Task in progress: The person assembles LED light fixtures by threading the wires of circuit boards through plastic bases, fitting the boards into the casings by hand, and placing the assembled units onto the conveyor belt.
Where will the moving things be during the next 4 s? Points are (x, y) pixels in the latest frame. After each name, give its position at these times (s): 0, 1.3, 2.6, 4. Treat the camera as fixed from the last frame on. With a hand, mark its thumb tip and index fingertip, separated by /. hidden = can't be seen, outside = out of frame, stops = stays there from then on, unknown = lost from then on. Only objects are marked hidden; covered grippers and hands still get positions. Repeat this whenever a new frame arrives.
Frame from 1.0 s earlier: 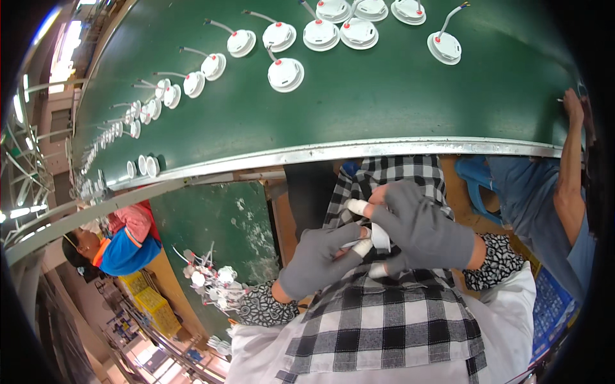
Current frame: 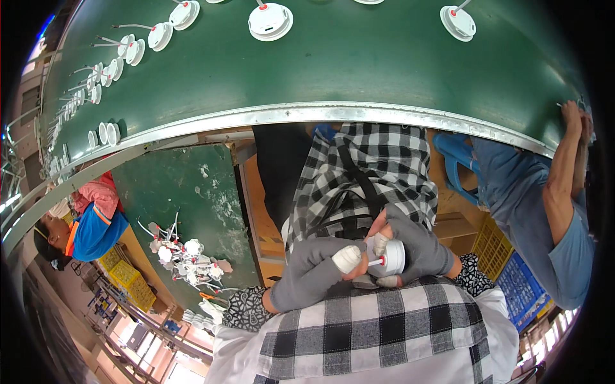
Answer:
white round LED light fixture with wire: (391, 257) (387, 251) (355, 201) (346, 216)
left hand: (350, 253)/(347, 279) (354, 245)/(359, 267) (361, 221)/(342, 173) (331, 208)/(342, 173)
right hand: (380, 284)/(373, 250) (384, 277)/(373, 237) (338, 237)/(348, 162) (372, 208)/(365, 191)

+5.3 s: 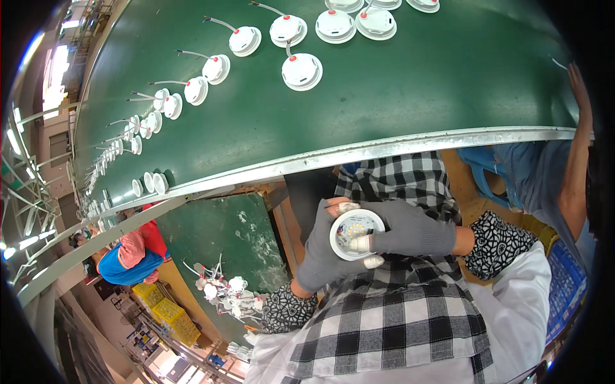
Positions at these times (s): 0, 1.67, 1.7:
white round LED light fixture with wire: (357, 234) (418, 80) (408, 71)
left hand: (382, 262)/(350, 207) (310, 164)/(276, 147) (308, 163)/(275, 147)
right hand: (358, 242)/(354, 223) (435, 86)/(421, 68) (429, 77)/(414, 60)

